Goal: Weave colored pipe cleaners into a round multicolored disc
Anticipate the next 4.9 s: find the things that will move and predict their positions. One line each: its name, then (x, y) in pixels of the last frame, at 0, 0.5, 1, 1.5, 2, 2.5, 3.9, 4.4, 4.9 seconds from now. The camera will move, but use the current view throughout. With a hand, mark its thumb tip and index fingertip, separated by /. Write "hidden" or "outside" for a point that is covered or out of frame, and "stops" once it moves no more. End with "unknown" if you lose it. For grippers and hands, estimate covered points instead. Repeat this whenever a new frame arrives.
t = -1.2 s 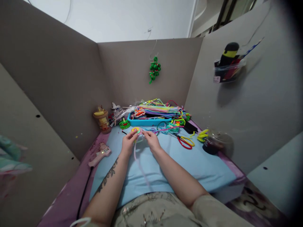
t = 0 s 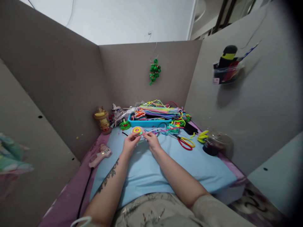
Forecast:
light pink pipe cleaner: (150, 131) (148, 132) (149, 129) (149, 130) (152, 130) (152, 130) (156, 127) stops
right hand: (143, 133)/(144, 135) (144, 134)/(144, 136) (144, 134)/(145, 138) (144, 134)/(145, 138) (149, 131)/(150, 132) (148, 131)/(149, 132) (145, 133)/(147, 133) stops

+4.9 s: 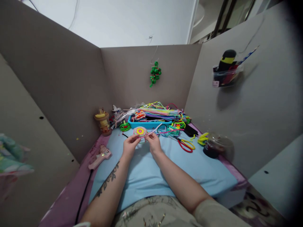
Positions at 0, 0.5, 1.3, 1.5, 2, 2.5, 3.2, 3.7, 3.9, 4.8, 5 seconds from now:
round multicolored pipe cleaner disc: (140, 132) (136, 131) (133, 132) (134, 133) (140, 134) (141, 134) (143, 134) (149, 133) (147, 133) (140, 133) (142, 132)
light pink pipe cleaner: (156, 129) (149, 131) (146, 131) (145, 132) (150, 133) (148, 138) (147, 138) (136, 136) (135, 136) (136, 146) (137, 152)
left hand: (141, 139)/(139, 135) (136, 136)/(133, 132) (135, 136)/(132, 133) (135, 136)/(133, 133) (139, 138)/(137, 134) (140, 138)/(138, 133) (142, 143)/(142, 143) (130, 137)/(131, 135) (125, 135)/(124, 133) (139, 139)/(133, 132) (141, 138)/(137, 133)
right hand: (146, 135)/(147, 135) (152, 134)/(154, 131) (151, 134)/(149, 132) (149, 134)/(149, 133) (147, 136)/(148, 137) (143, 139)/(143, 140) (147, 138)/(147, 138) (152, 134)/(153, 136) (152, 134)/(152, 136) (145, 138)/(144, 137) (145, 136)/(145, 135)

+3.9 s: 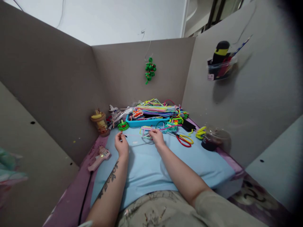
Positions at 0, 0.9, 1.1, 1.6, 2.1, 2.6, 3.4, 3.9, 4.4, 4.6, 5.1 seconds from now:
round multicolored pipe cleaner disc: (146, 131) (139, 131) (140, 131) (139, 131) (138, 131) (139, 131) (141, 132) (137, 131) stops
light pink pipe cleaner: (134, 135) (135, 145) (136, 151) (135, 148) (135, 149) (143, 152) (154, 142) (150, 136) (148, 145) (153, 130) (153, 127)
left hand: (123, 135)/(122, 132) (138, 137)/(131, 131) (140, 136)/(136, 131) (140, 136)/(138, 132) (140, 136)/(137, 133) (141, 137)/(138, 133) (141, 137)/(139, 134) (137, 135)/(135, 133) stops
right hand: (150, 131)/(151, 134) (144, 136)/(143, 135) (144, 134)/(144, 134) (143, 135)/(143, 134) (143, 134)/(145, 133) (144, 133)/(145, 133) (144, 134)/(145, 135) (141, 138)/(141, 137) (139, 141)/(137, 138) (145, 134)/(144, 134) (144, 133)/(145, 134)

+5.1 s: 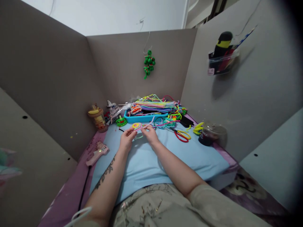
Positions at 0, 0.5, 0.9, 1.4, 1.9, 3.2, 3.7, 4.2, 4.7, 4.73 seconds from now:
light pink pipe cleaner: (151, 123) (143, 120) (142, 122) (147, 122) (145, 122) (150, 124) (150, 124) (145, 127) (142, 127) (141, 127)

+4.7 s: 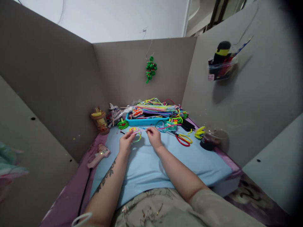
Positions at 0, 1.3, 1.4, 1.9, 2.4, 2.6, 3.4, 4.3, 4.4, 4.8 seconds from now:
light pink pipe cleaner: (143, 130) (141, 136) (141, 136) (144, 132) (136, 136) (141, 133) (145, 133) (146, 131) (145, 131) (136, 138)
right hand: (148, 131)/(146, 131) (138, 140)/(139, 129) (138, 138)/(140, 129) (142, 132)/(144, 132) (138, 139)/(139, 137) (141, 134)/(143, 133) (143, 133)/(144, 133) (143, 132)/(143, 135) (142, 132)/(143, 133) (137, 140)/(139, 144)

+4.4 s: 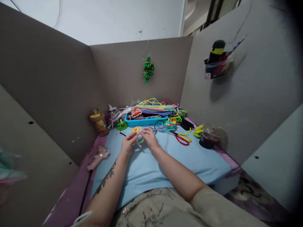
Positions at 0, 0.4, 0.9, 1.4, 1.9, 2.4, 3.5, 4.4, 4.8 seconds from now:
light pink pipe cleaner: (143, 131) (135, 139) (140, 132) (144, 131) (148, 129) (145, 123) (150, 124) (150, 124) (147, 125)
left hand: (138, 136)/(136, 133) (133, 135)/(131, 131) (132, 135)/(130, 131) (131, 134)/(130, 131) (137, 136)/(136, 134) (134, 135)/(133, 132) (136, 137)/(135, 134) (140, 137)/(137, 130) (136, 135)/(133, 130)
right hand: (141, 133)/(142, 134) (136, 141)/(138, 145) (148, 130)/(150, 137) (140, 135)/(140, 133) (141, 134)/(141, 135) (144, 131)/(144, 133) (143, 134)/(143, 133) (142, 134)/(143, 134) (140, 136)/(141, 135)

